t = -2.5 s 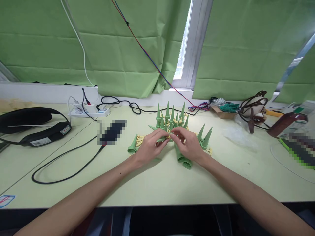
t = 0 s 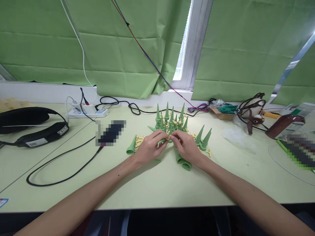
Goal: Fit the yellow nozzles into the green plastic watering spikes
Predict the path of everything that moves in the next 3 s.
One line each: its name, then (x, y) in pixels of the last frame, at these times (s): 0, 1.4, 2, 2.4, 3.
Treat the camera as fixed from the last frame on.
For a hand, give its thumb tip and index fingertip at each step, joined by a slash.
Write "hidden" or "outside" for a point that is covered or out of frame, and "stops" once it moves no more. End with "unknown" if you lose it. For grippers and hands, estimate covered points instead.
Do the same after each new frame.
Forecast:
right hand: (172, 137)/(171, 141) (171, 136)/(175, 143) (171, 136)/(174, 144) (171, 136)/(175, 144) (170, 136)/(178, 146)

